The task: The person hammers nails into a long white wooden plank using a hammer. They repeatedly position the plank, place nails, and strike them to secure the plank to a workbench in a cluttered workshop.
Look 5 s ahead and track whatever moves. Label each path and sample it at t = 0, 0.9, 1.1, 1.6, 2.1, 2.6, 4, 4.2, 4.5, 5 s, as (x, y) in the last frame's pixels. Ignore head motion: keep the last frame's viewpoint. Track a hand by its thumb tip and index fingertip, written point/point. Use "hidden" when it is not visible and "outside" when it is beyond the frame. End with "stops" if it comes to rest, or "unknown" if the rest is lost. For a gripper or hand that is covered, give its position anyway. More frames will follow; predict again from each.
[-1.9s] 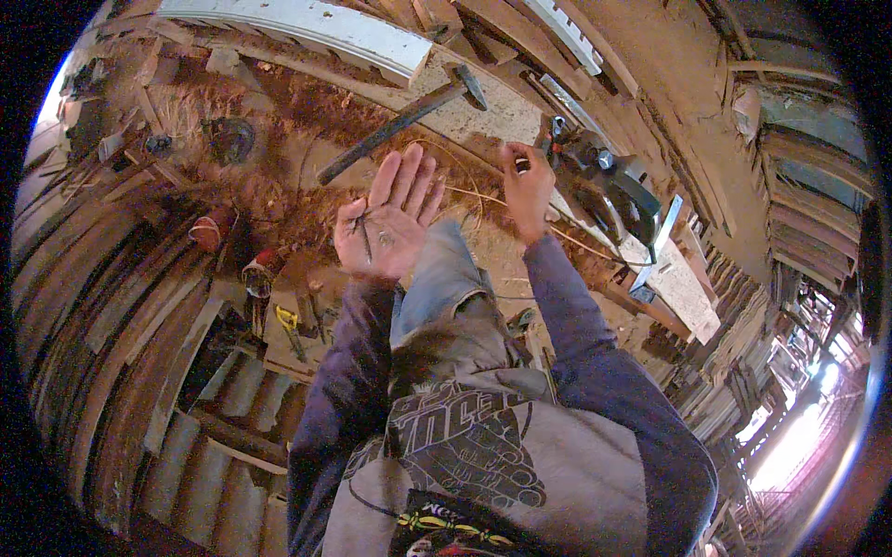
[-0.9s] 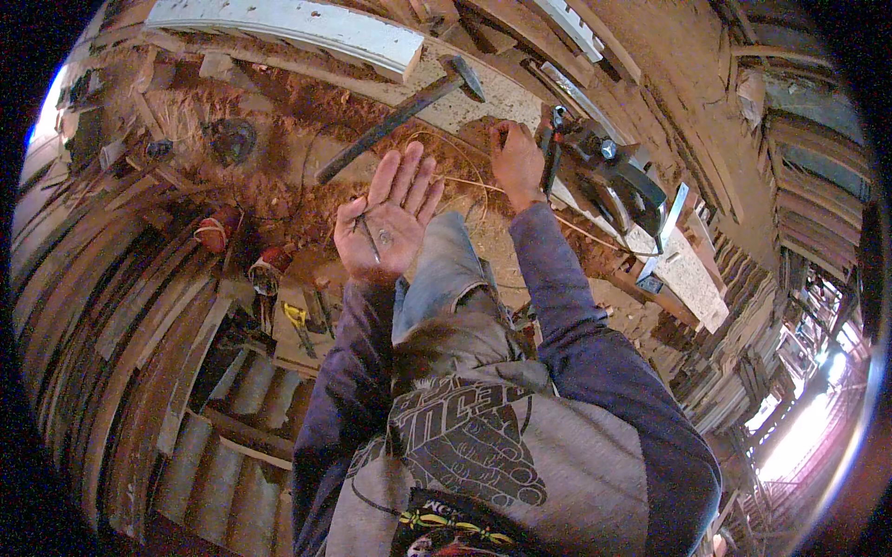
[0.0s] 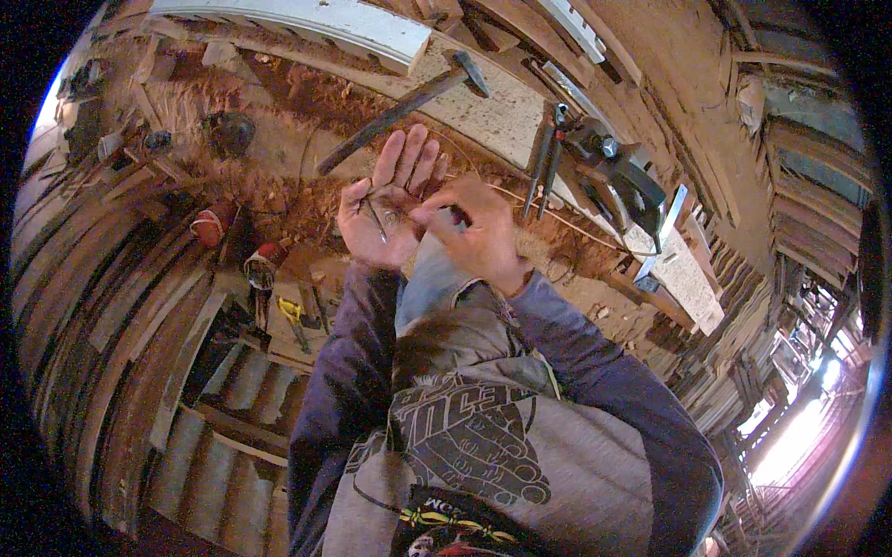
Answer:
dark-handled hammer: (410, 104) (410, 104) (410, 104) (410, 104) (410, 104) (410, 104) (410, 104) (410, 104) (410, 104) (472, 143)
thin bent metal punch rod: (376, 219) (367, 222) (353, 218) (328, 275) (220, 378) (263, 388) hidden hidden hidden hidden
bunch of small nails: (392, 219) (379, 220) (367, 220) (284, 288) (236, 333) hidden hidden hidden hidden hidden
left hand: (357, 183)/(397, 129) (344, 189)/(380, 132) (333, 187)/(368, 131) (295, 256)/(323, 196) (207, 381)/(194, 326) (258, 390)/(249, 369) (350, 324)/(358, 317) (328, 330)/(337, 327) (288, 306)/(293, 306) (264, 237)/(268, 239)
right hand: (431, 212)/(436, 202) (456, 171)/(461, 162) (399, 218)/(399, 207) (362, 197)/(345, 194) (218, 306)/(204, 322) (264, 289)/(264, 297) (335, 238)/(338, 241) (381, 221)/(380, 214) (456, 164)/(452, 162) (468, 147)/(452, 150)

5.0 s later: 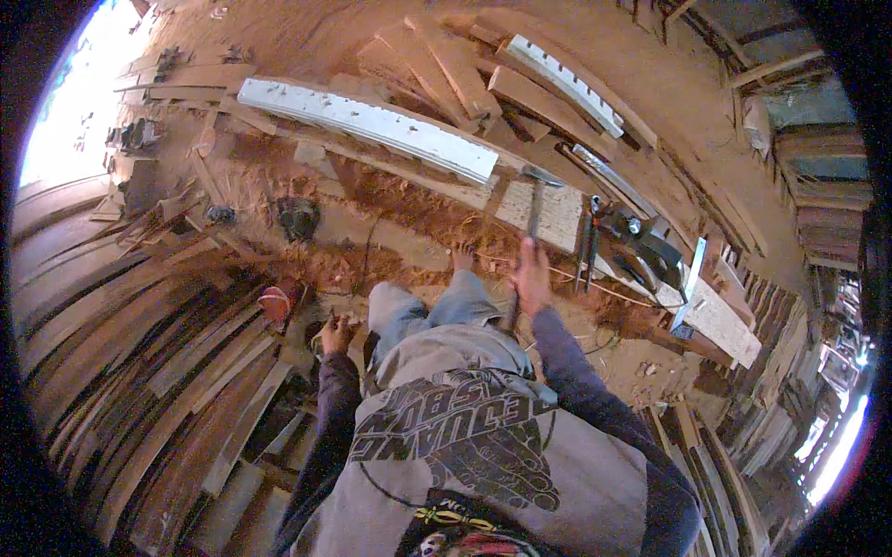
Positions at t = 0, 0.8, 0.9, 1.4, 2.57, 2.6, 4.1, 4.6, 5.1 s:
dark-handled hammer: (531, 237) (393, 142) (391, 139) (443, 163) (352, 136) (372, 147) (445, 138) (422, 131) (407, 126)
left hand: (345, 315)/(347, 317) (277, 189)/(274, 193) (256, 150)/(253, 154) (261, 101)/(259, 103) (253, 104)/(257, 107) (254, 104)/(257, 107) (254, 108)/(256, 104) (254, 99)/(258, 100) (255, 100)/(260, 101)
right hand: (527, 240)/(514, 243) (419, 161)/(435, 160) (418, 164)/(436, 161) (461, 186)/(483, 185) (371, 163)/(390, 163) (390, 173)/(408, 174) (454, 162)/(475, 160) (431, 150)/(458, 148) (414, 144)/(442, 146)

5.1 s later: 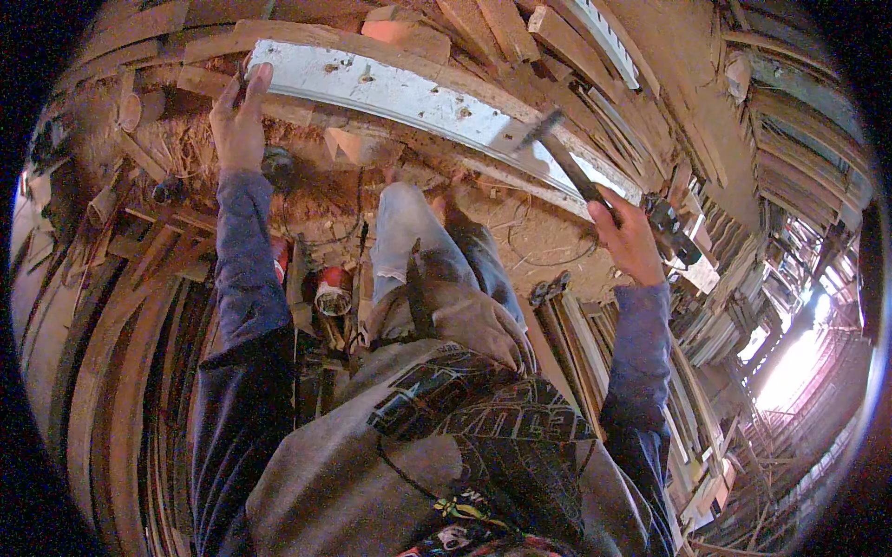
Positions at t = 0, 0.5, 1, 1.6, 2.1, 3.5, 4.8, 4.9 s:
dark-handled hammer: (571, 167) (576, 177) (573, 199) (589, 184) (586, 163) (558, 177) (583, 155) (582, 156)
thin bent metal punch rod: (241, 84) (238, 92) (434, 58) (450, 64) (460, 67) (470, 87) (407, 96) (415, 92)
left hand: (262, 72)/(260, 66) (263, 79)/(249, 71) (439, 54)/(448, 53) (439, 74)/(446, 59) (439, 89)/(456, 78) (454, 98)/(463, 88) (386, 82)/(395, 85) (403, 78)/(411, 81)
right hand: (585, 200)/(588, 184) (583, 209)/(585, 201) (571, 233)/(570, 242) (582, 218)/(581, 211) (578, 207)/(598, 172) (570, 219)/(586, 203) (560, 156)/(573, 151) (559, 156)/(570, 149)

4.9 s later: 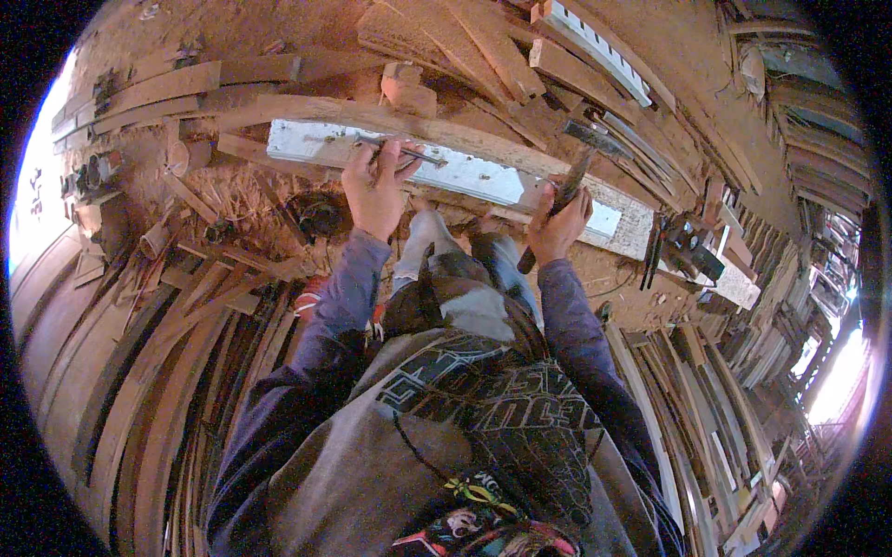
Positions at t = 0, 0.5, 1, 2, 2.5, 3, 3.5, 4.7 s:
dark-handled hammer: (571, 184) (569, 188) (575, 240) (602, 226) (598, 204) (597, 206) (600, 209) (613, 246)
thin bent metal punch rod: (401, 150) (433, 137) (469, 156) (478, 165) (468, 165) (460, 166) hidden hidden
left hand: (389, 141)/(399, 141) (434, 140)/(434, 137) (471, 169)/(480, 160) (493, 181)/(491, 172) (542, 187)/(528, 190) (537, 200)/(524, 191) (430, 146)/(426, 132) (423, 143)/(416, 130)
right hand: (548, 187)/(561, 179) (548, 184)/(558, 178) (555, 254)/(562, 233) (576, 233)/(584, 234) (572, 196)/(600, 191) (570, 197)/(593, 190) (574, 195)/(592, 194) (599, 242)/(604, 241)

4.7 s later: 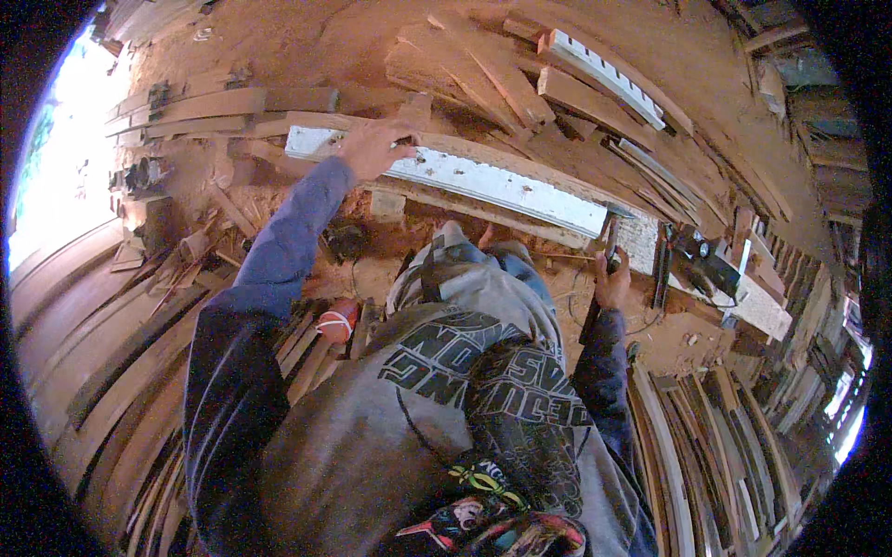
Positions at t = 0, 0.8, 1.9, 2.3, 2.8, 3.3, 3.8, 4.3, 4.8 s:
black and orange pincers: (661, 269) (660, 255) (385, 200) (388, 175) (411, 144) (417, 134) (419, 137) (413, 142) (431, 204)
thin bent metal punch rod: hidden (393, 143) (280, 138) (277, 137) (278, 139) (277, 138) (278, 138) (277, 138) (286, 132)
left hand: (412, 149)/(409, 139) (414, 157)/(406, 147) (339, 113)/(330, 110) (339, 114)/(333, 113) (339, 121)/(334, 118) (339, 125)/(334, 121) (341, 126)/(335, 125) (340, 124)/(334, 123) (352, 127)/(350, 118)
right hand: (600, 254)/(608, 255) (656, 270)/(665, 266) (415, 249)/(399, 213) (418, 219)/(406, 191) (441, 167)/(423, 169) (440, 148)/(429, 169) (448, 157)/(430, 165) (438, 159)/(428, 175) (435, 250)/(468, 232)

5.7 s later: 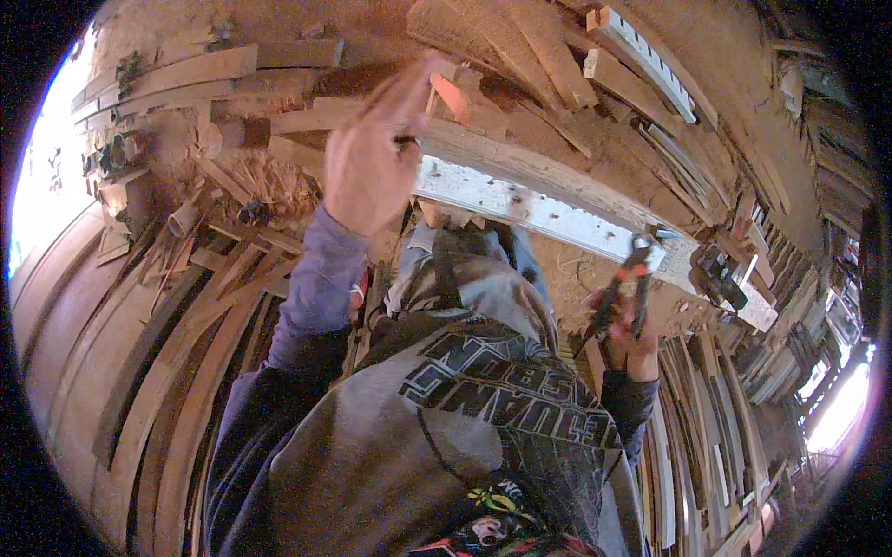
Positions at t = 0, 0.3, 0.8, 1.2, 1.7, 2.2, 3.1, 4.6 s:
dark-handled hammer: (640, 280) (640, 280) (640, 280) (651, 271) (675, 296) (625, 264) (619, 268) (613, 265)
black and orange pincers: (624, 290) (683, 268) (674, 257) (672, 267) stops
left hand: (433, 150)/(448, 106) (423, 169)/(415, 141) (416, 169)/(416, 155) (396, 172)/(404, 155) (330, 137)/(304, 130) (327, 144)/(307, 130) (325, 153)/(312, 137) (338, 154)/(324, 133)
right hand: (609, 324)/(612, 294) (665, 276)/(667, 277) (659, 264)/(671, 264) (637, 266)/(650, 264) (665, 298)/(670, 287) (615, 271)/(619, 252) (613, 284)/(618, 272) (602, 273)/(595, 269)

